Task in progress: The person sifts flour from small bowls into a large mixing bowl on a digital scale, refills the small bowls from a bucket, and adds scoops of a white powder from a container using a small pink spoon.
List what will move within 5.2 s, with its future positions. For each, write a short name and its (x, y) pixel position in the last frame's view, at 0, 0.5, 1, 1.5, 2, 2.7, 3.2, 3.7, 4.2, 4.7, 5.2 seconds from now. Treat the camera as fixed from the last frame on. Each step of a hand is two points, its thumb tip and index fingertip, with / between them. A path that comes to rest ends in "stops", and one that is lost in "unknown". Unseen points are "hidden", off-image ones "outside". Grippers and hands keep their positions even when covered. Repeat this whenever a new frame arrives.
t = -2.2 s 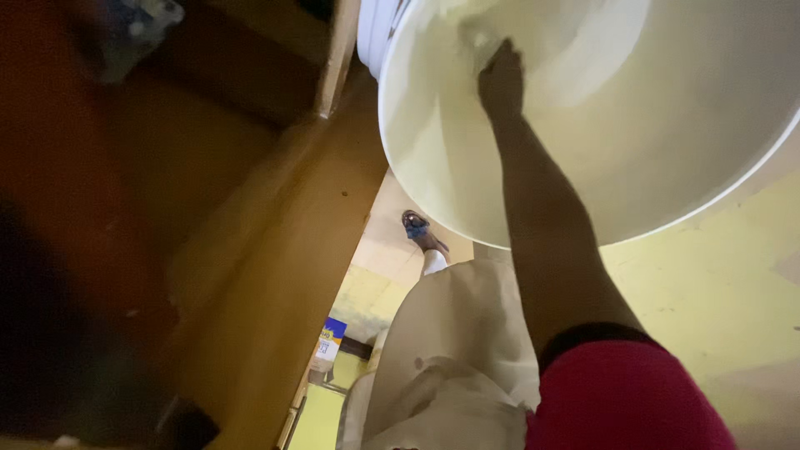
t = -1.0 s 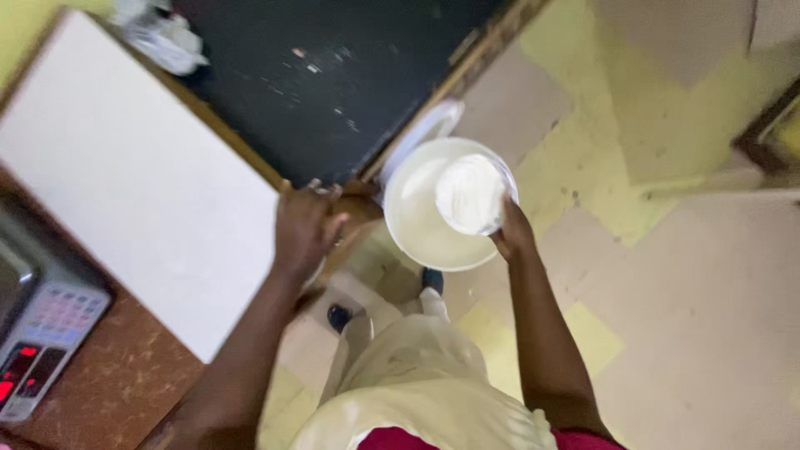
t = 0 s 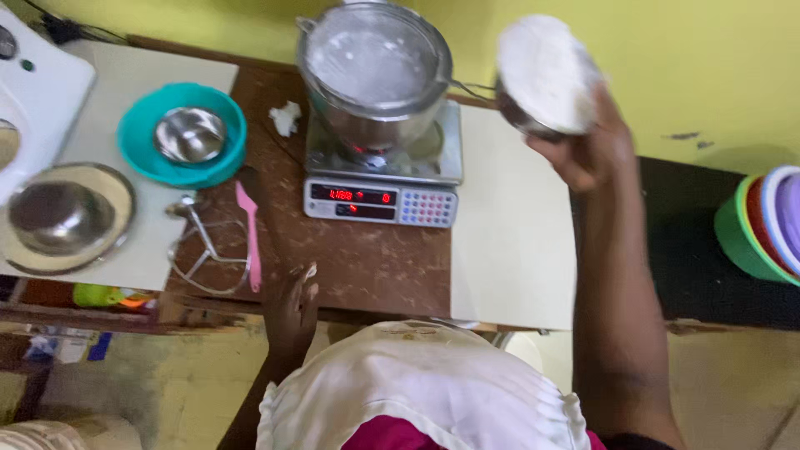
small flour-coated steel bowl: (548, 79) (380, 48) (367, 4) (528, 59) (561, 277) (562, 277) (562, 271) (574, 243) stops
metal sieve with wire handle: (372, 58) (372, 58) (372, 58) (372, 58) (372, 58) (372, 58) (372, 58) (372, 58) (370, 61) (384, 39) (389, 51)
left hand: (313, 287)/(315, 268) (240, 288)/(252, 278) (252, 256)/(255, 237) (281, 242)/(287, 226) (306, 243)/(312, 229) (329, 240)/(335, 224) (333, 234)/(338, 221) (334, 224)/(331, 198) (252, 48)/(279, 37) outside outside
right hand: (596, 82)/(565, 69) (399, 29)/outside (412, 36)/outside (570, 58)/(558, 64) (577, 302)/(586, 298) (578, 296)/(588, 298) (582, 279)/(596, 283) (521, 121)/(522, 107) (436, 74)/(449, 67) (449, 38)/(449, 47) (461, 47)/(460, 43)

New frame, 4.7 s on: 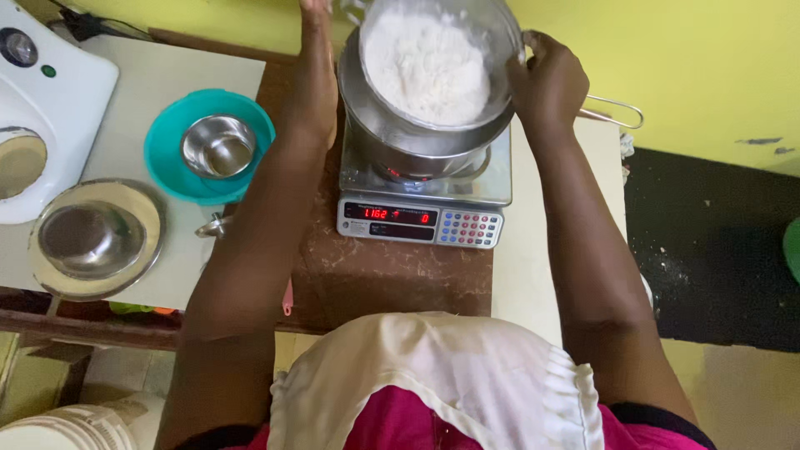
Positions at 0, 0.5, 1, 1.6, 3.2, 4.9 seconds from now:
metal sieve with wire handle: (438, 60) (442, 72) (439, 80) (442, 75) (431, 88) (445, 85)
left hand: (304, 17)/outside (299, 24)/outside (300, 37)/outside (303, 38)/outside (302, 46)/(336, 11) (295, 84)/(322, 37)
right hand: (513, 56)/(511, 66) (525, 65)/(524, 60) (531, 68)/(535, 73) (530, 67)/(535, 75) (524, 61)/(542, 77) (536, 57)/(554, 76)

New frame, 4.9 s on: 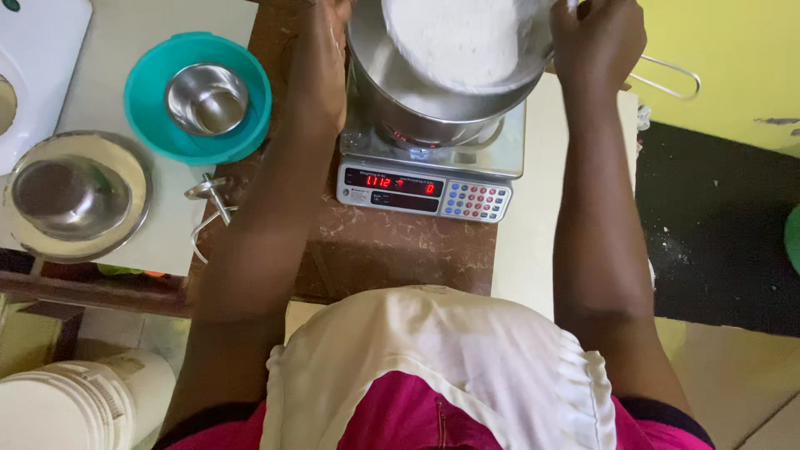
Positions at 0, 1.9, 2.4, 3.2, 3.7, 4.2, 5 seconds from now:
metal sieve with wire handle: (465, 37) (466, 34) (459, 39) (473, 34) (478, 36) (492, 33) (751, 250)
left hand: (295, 28)/outside outside outside (298, 53)/outside (224, 45)/outside (190, 103)/(227, 34) (467, 194)/(459, 105)
right hand: (570, 8)/(589, 33) (576, 4)/(592, 28) (568, 10)/(587, 37) outside/(610, 25) outside/(610, 18) outside/(618, 30) (797, 310)/(794, 293)

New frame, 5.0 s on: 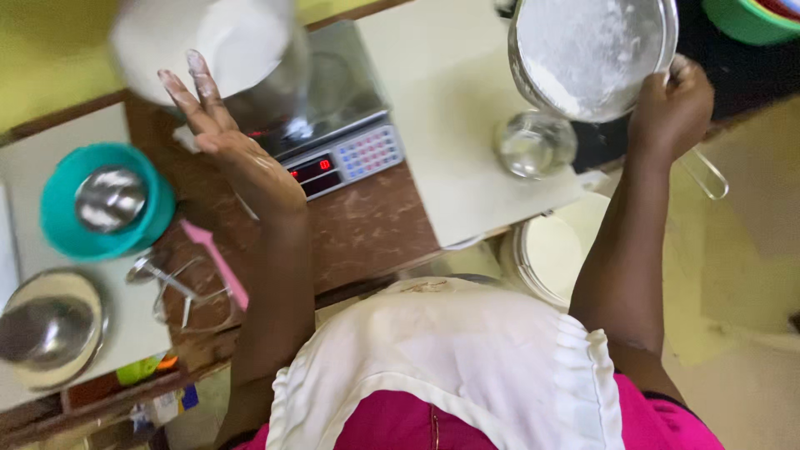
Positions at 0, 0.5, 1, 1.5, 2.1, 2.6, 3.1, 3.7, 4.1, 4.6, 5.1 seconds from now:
small flour-coated steel bowl: (535, 145) (535, 145) (535, 145) (543, 147) (620, 242) (606, 261) hidden hidden hidden hidden hidden
metal sieve with wire handle: (592, 50) (664, 196) (555, 273) (537, 274) (697, 301) (703, 244) (542, 57) (204, 7) (210, 28) (189, 34) (189, 34)
left hand: (204, 144)/(173, 81) (592, 211)/(571, 156) (581, 236)/(571, 176) (578, 210)/(557, 168) (605, 274)/(607, 272) (600, 269)/(595, 261) (416, 250)/(416, 255) (167, 282)/(177, 271) (150, 245)/(156, 231) outside unknown
right hand: (659, 77)/(650, 64) (681, 244)/(706, 242) (547, 295)/(546, 299) (549, 302)/(544, 304) (691, 348)/(680, 348) (696, 297)/(683, 297) (585, 144)/(582, 143) (309, 9)/outside (293, 21)/outside outside outside

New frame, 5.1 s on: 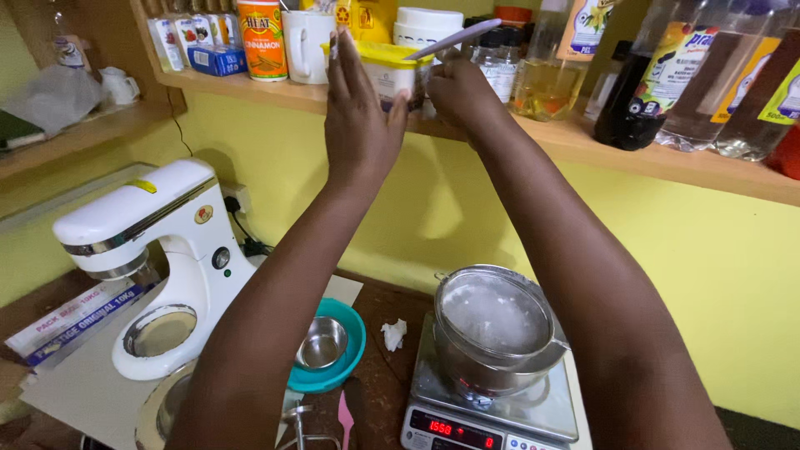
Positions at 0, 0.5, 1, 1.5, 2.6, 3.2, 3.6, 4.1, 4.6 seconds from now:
yellow-rimmed margarine tub with purple utensil: (388, 72) (366, 75) (345, 66) (329, 69) hidden hidden hidden hidden hidden
white baking powder container: (428, 30) (428, 30) hidden hidden outside outside (442, 446) (441, 426) (427, 428)
small round white lid: (429, 16) (429, 16) hidden hidden outside outside stops
small pink measuring spoon: hidden hidden hidden hidden outside outside (468, 448) (459, 429) (455, 420)
left hand: (401, 91)/(336, 34) (402, 103)/(311, 44) (362, 88)/(296, 52) (361, 107)/(295, 75) outside (408, 445)/(443, 449) (387, 409)/(425, 409) (378, 416)/(419, 406) (365, 423)/(403, 412)
right hand: (437, 86)/(425, 88) (404, 84)/(392, 72) unknown

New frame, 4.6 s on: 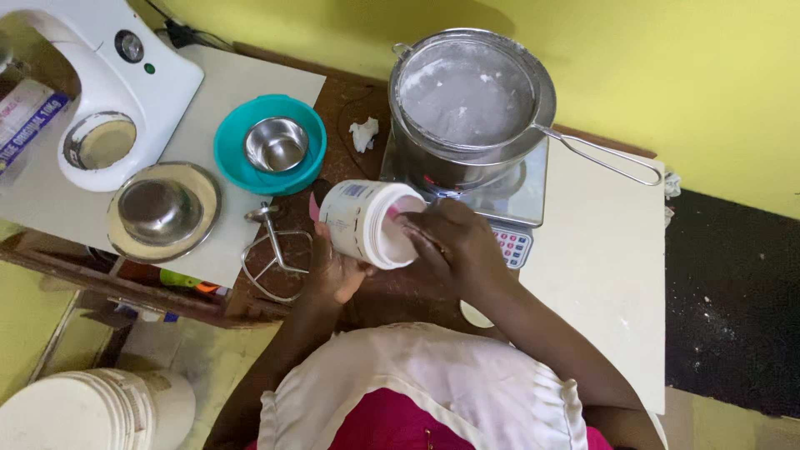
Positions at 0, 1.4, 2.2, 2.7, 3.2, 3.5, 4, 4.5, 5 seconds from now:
white baking powder container: (371, 224) (380, 91) (384, 97) (382, 101) (390, 103) (381, 101) (382, 104) (397, 105) (370, 100)
small pink measuring spoon: (395, 215) (460, 75) (463, 85) (446, 90) (446, 106) (468, 91) (438, 98) (455, 108) (486, 88)
left hand: (316, 221)/(358, 209) (327, 89)/(366, 95) (336, 95)/(369, 103) (336, 101)/(366, 108) (350, 103)/(380, 112) (337, 106)/(368, 110) (340, 112)/(366, 117) (363, 113)/(386, 112) (329, 107)/(357, 107)
right hand: (413, 229)/(403, 216) (474, 87)/(469, 81) (499, 79)/(486, 74) (473, 87)/(469, 85) (464, 92)/(453, 92) (503, 82)/(491, 76) (467, 91)/(461, 85) (469, 93)/(459, 93) (509, 82)/(503, 73)

